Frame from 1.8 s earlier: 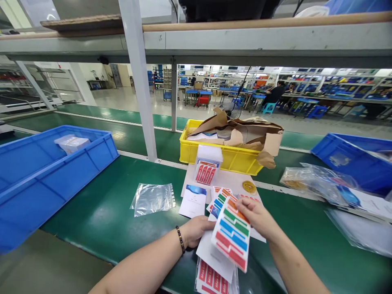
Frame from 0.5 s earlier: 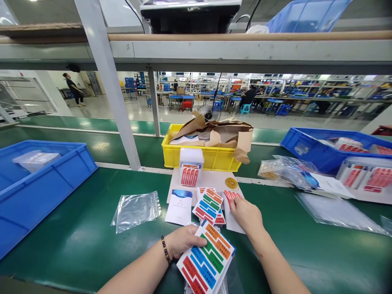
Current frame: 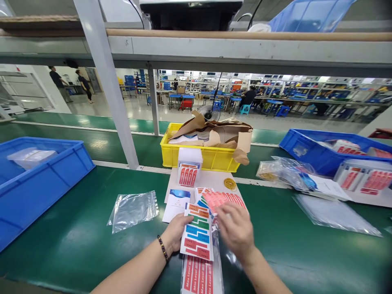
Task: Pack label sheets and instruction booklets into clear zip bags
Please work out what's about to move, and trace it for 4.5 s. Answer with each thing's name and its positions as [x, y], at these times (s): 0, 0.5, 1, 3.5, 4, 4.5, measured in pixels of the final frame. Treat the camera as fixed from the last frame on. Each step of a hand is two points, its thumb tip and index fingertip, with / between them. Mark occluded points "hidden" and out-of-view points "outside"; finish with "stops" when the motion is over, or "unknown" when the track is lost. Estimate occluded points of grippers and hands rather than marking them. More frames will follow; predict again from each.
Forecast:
red label sheet: [223, 202] [196, 223] [201, 233] hidden hidden outside
clear zip bag: [225, 255] [225, 255] [225, 255] outside outside outside
left hand: [197, 218]/[202, 216] [189, 209]/[197, 214] [200, 220]/[204, 217] unknown
right hand: [220, 215]/[215, 208] [194, 243]/[188, 240] [212, 216]/[209, 208] [249, 284]/[241, 275] outside [229, 278]/[227, 281]

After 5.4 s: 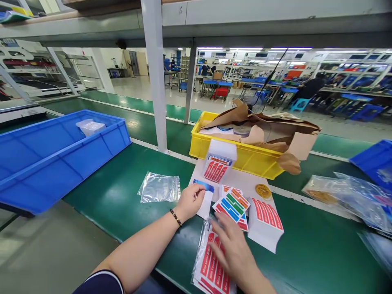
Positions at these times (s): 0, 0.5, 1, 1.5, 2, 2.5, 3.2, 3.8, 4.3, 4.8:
clear zip bag: [160, 188] [160, 188] [160, 188] [159, 186] [218, 216] [205, 219] [208, 228] [211, 235] hidden hidden
left hand: [204, 191]/[207, 192] [195, 183]/[199, 183] [194, 184]/[194, 185] [173, 187]/[173, 189] [220, 219]/[217, 225] [221, 215]/[219, 223] [223, 222]/[216, 230] [217, 210]/[220, 211] [211, 224]/[211, 220] unknown
right hand: [211, 242]/[210, 221] [193, 281]/[191, 234] [225, 222]/[222, 217] [225, 229]/[223, 224] [223, 223]/[218, 209] [220, 227]/[217, 216] [224, 223]/[224, 234] [227, 228]/[221, 222] [190, 189]/[186, 184] [201, 209]/[196, 199]

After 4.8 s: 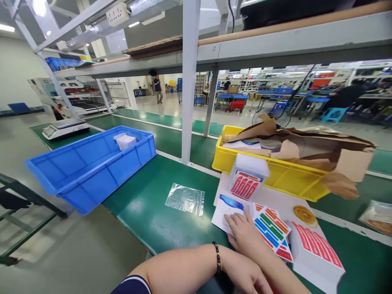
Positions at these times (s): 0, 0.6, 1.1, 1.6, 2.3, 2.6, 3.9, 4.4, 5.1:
clear zip bag: hidden [264, 276] outside stops
white and blue instruction booklet: [228, 212] [242, 204] [265, 256] [259, 258] hidden hidden hidden hidden hidden
multicolor label sheet: [271, 227] [271, 227] [277, 221] [305, 214] [260, 264] [259, 265] [254, 253] [247, 242] hidden
red label sheet: [317, 245] [317, 245] [317, 245] [317, 245] [311, 243] [306, 240] [314, 248] [267, 236] [252, 242]
right hand: [232, 230]/[225, 217] [261, 216]/[253, 204] [281, 227]/[284, 217] [333, 225]/[326, 222] [324, 244]/[318, 245] [303, 239]/[318, 245] [322, 249]/[338, 268] [293, 247]/[296, 255] [275, 246]/[274, 248]

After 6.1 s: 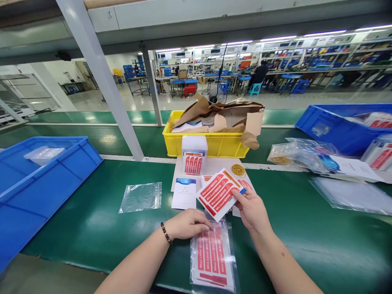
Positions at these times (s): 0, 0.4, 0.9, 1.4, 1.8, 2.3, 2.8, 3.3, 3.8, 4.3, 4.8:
clear zip bag: [212, 249] [198, 247] [203, 248] [210, 249] [213, 245] [208, 247] [201, 244] [207, 241] [207, 241] [210, 248] [210, 248]
red label sheet: [218, 194] [219, 200] [217, 206] [217, 206] [216, 207] [215, 210] [199, 245] [207, 242] [207, 242] [208, 249] [208, 249]
left hand: [210, 228]/[215, 232] [208, 216]/[207, 216] [209, 221]/[207, 220] [211, 224]/[208, 226] [210, 226]/[206, 231] [211, 229]/[206, 234] [202, 206]/[202, 209] [204, 208]/[202, 210] [205, 209]/[204, 210] [200, 204]/[200, 198] [188, 192]/[192, 191]
right hand: [234, 188]/[235, 186] [230, 193]/[230, 190] [228, 196]/[228, 192] [233, 197]/[233, 193] [236, 200]/[236, 196] [232, 202]/[233, 199] [213, 216]/[211, 221] [214, 213]/[211, 206] [210, 209]/[213, 213] [210, 211]/[206, 206] [194, 274]/[187, 231]

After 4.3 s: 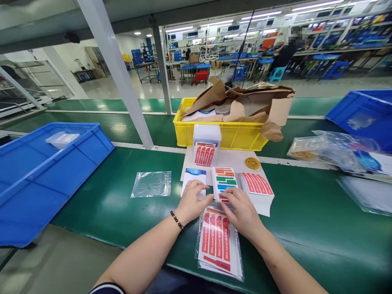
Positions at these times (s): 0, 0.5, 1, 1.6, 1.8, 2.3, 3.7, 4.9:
clear zip bag: [152, 184] [152, 184] [152, 184] [183, 214] [183, 225] [186, 220] [174, 253] [244, 253]
white and blue instruction booklet: [194, 180] [194, 180] [194, 180] [194, 180] [194, 180] [194, 180] [193, 180] [236, 248]
left hand: [212, 196]/[212, 191] [199, 184]/[204, 183] [168, 186]/[165, 189] [198, 213]/[195, 224] [201, 206]/[200, 217] [203, 214]/[199, 225] [174, 232]/[174, 239] [234, 234]/[239, 233]
right hand: [222, 204]/[218, 199] [203, 261]/[196, 220] [211, 224]/[205, 208] [202, 212]/[197, 200] [207, 215]/[197, 207] [206, 215]/[208, 225] [193, 195]/[187, 186] [231, 173]/[233, 171]

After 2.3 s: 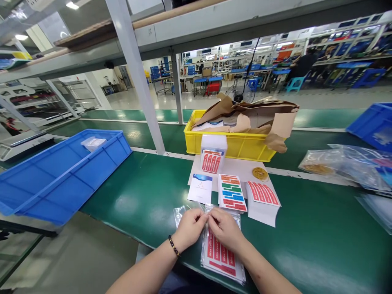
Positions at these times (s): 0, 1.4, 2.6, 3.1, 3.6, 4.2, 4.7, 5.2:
clear zip bag: [191, 219] [176, 240] [227, 224] stops
white and blue instruction booklet: [200, 188] [200, 184] [236, 247] [226, 224] hidden hidden hidden hidden
multicolor label sheet: [232, 193] [232, 193] [233, 193] [249, 186] [224, 221] [223, 221] [220, 212] hidden
red label sheet: [263, 194] [263, 194] [263, 194] [263, 194] [258, 192] [260, 193] [253, 188] [216, 200]
left hand: [206, 214]/[202, 224] [180, 227]/[179, 234] [233, 231]/[239, 234] [222, 206]/[227, 209] [225, 207]/[230, 205] [224, 206]/[229, 204] [219, 197]/[223, 197] [211, 190]/[217, 192]
right hand: [209, 215]/[210, 226] [199, 198]/[194, 189] [236, 181]/[238, 179] [255, 172]/[254, 179] [261, 190]/[259, 192] [258, 201]/[261, 199] [253, 199]/[248, 192] [219, 219]/[212, 215]

